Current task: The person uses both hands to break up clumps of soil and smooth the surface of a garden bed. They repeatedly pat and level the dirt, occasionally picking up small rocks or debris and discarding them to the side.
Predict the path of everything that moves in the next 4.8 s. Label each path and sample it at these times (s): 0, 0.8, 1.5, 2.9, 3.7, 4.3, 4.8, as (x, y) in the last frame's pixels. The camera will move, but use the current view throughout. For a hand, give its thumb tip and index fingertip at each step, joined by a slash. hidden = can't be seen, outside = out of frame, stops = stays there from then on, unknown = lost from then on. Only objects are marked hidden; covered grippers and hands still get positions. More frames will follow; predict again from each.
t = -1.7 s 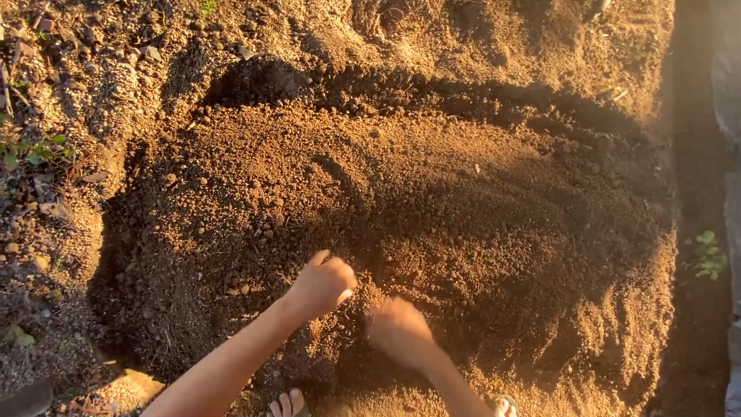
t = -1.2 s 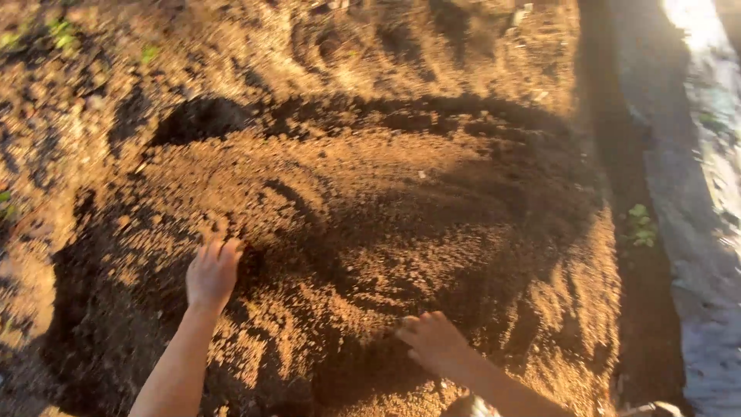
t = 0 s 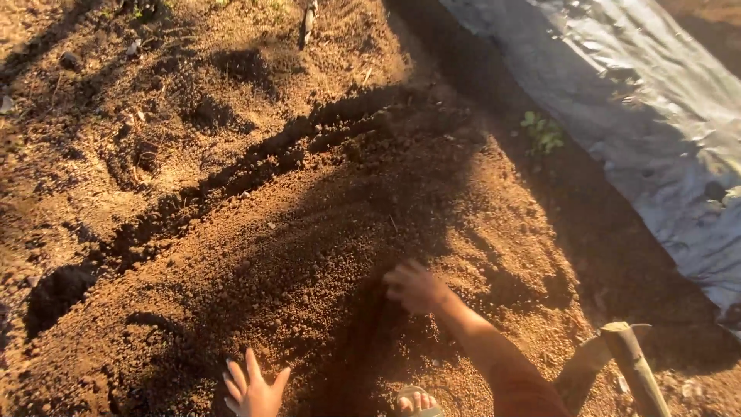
loose brown garden soil: (313, 284) (338, 254) (349, 229) (374, 209) (365, 222) (381, 223) (384, 222)
left hand: (289, 365)/(247, 352) (336, 309)/(283, 292) (341, 319)/(289, 289) (333, 328)/(280, 297) stops
right hand: (404, 305)/(387, 297) (397, 219)/(398, 207) (416, 183)/(423, 173) (437, 158)/(442, 153) (489, 182)/(485, 169) (496, 187)/(493, 197) (480, 164)/(481, 167)

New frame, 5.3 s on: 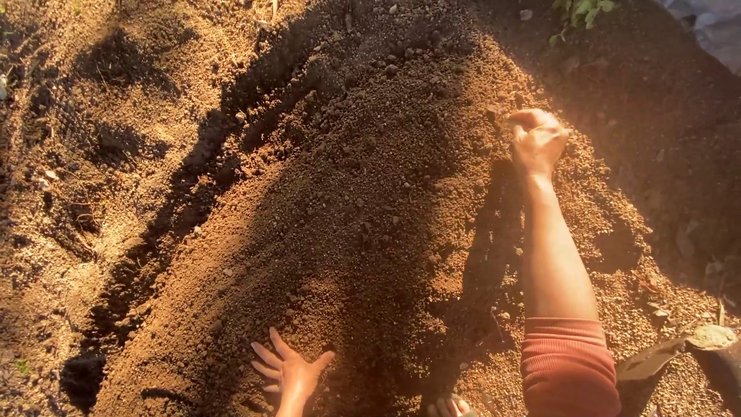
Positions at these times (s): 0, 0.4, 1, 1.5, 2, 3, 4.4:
loose brown garden soil: (353, 232) (352, 230) (351, 236) (331, 227) (327, 218) (329, 238) (329, 243)
left hand: (335, 351)/(269, 332) (337, 351)/(269, 332) (335, 351)/(268, 333) (344, 353)/(276, 335) (343, 347)/(283, 340) (337, 349)/(271, 328) (335, 346)/(270, 325)
right hand: (521, 123)/(511, 118) (510, 115)/(500, 113) (470, 157)/(484, 143) (276, 218)/(271, 179) (335, 99)/(346, 107) (401, 195)/(416, 173) (419, 209)/(421, 183)

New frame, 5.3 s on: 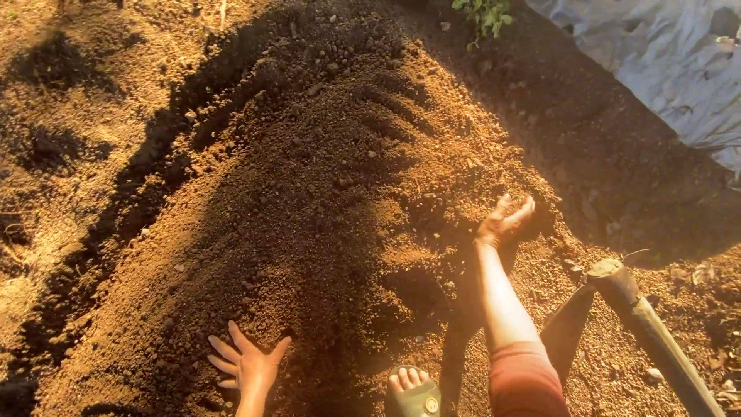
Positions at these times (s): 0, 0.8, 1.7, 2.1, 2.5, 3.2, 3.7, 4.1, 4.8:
loose brown garden soil: (289, 232) (296, 230) (278, 263) (273, 262) (268, 266) (271, 267) (267, 268) (260, 276) (265, 274)
left hand: (290, 336)/(228, 328) (290, 338)/(226, 331) (289, 365)/(262, 350) (352, 396)/(336, 367) (264, 375)/(231, 364) (270, 386)/(248, 373) (308, 379)/(281, 361) (307, 379)/(281, 359) (301, 370)/(271, 351)
right hand: (509, 196)/(534, 197) (394, 192)/(406, 176) (387, 263)/(383, 241) (352, 238)/(349, 214) (304, 292)/(294, 282) (366, 262)/(360, 256) (426, 262)/(408, 250) (360, 364)/(347, 359) (372, 290)/(362, 293)

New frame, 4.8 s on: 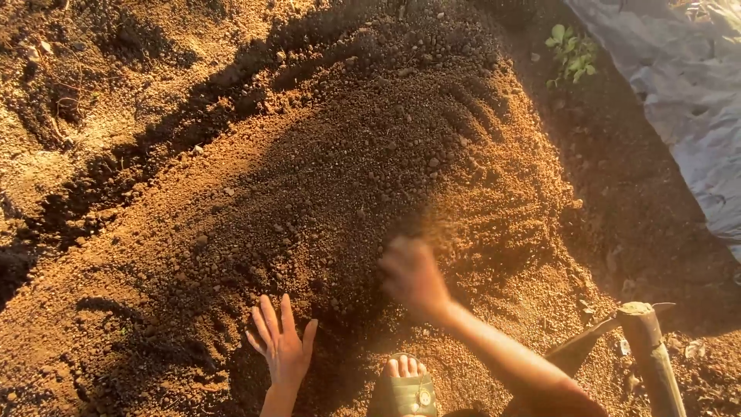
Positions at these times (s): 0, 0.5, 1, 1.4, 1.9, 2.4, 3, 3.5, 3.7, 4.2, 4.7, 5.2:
loose brown garden soil: (313, 220) (318, 217) (326, 216) (327, 217) (285, 237) (241, 280) (227, 290) (233, 285) (245, 269) (272, 257) (264, 267) (262, 268)
left hand: (312, 323)/(285, 298) (313, 322)/(287, 296) (313, 323)/(285, 296) (317, 324)/(287, 294) (250, 309)/(254, 292) (218, 292)/(234, 286) (175, 314)/(183, 310) (177, 315)/(193, 305) (249, 321)/(240, 303) (196, 309)/(192, 301) (113, 311)/(139, 314) (150, 306)/(155, 295)
right hand: (409, 266)/(399, 265) (441, 179)/(448, 164) (442, 154)/(454, 138) (407, 158)/(393, 148) (307, 246)/(295, 246) (348, 229)/(366, 210) (332, 275)/(333, 261) (278, 315)/(287, 288) (295, 303)/(300, 281) stops

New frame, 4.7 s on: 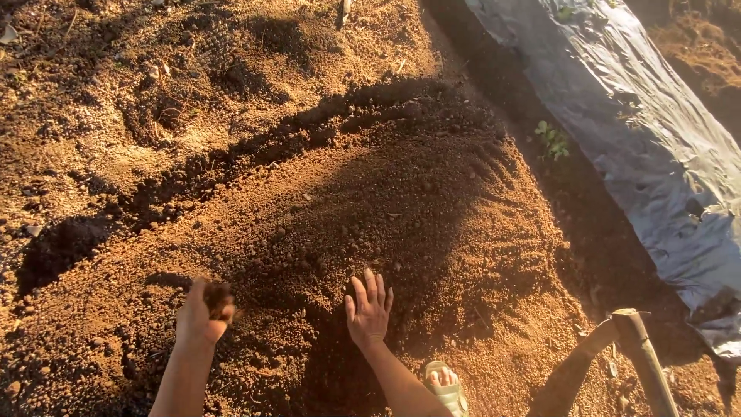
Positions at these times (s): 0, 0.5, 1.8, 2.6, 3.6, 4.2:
loose brown garden soil: (330, 261) (332, 259) (311, 264) (310, 267) (312, 269) (308, 265)
dark clump of soil: (217, 298) (231, 291) hidden hidden hidden hidden
left hand: (200, 279)/(216, 288) (234, 279)/(237, 270) (236, 294)/(216, 280) (243, 285)/(226, 261) (149, 301)/(140, 298) (246, 257)/(250, 254)

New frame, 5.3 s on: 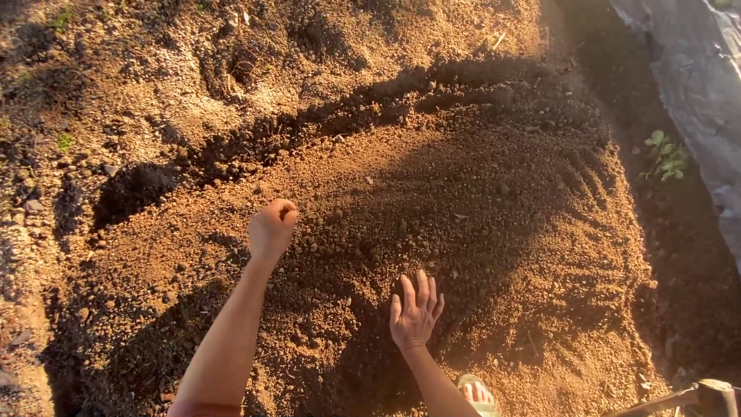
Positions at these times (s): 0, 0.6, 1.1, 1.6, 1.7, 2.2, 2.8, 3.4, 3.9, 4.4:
loose brown garden soil: (365, 243) (374, 235) (364, 249) (353, 256) (361, 252) (365, 268) (363, 264) (363, 260) (365, 254) (370, 247)
left hand: (290, 216)/(297, 218) (302, 217)/(307, 223) (308, 299)/(305, 272) (327, 330)/(314, 295) (327, 365)/(313, 328) (226, 315)/(234, 303) (257, 341)/(263, 329) (216, 286)/(214, 292) (355, 276)/(364, 256) (160, 262)/(146, 254)
right hand: (396, 297)/(402, 277) (395, 296)/(402, 276) (388, 286)/(395, 268) (360, 313)/(372, 285) (383, 311)/(403, 292) (347, 342)/(350, 321) (400, 306)/(414, 286) stops

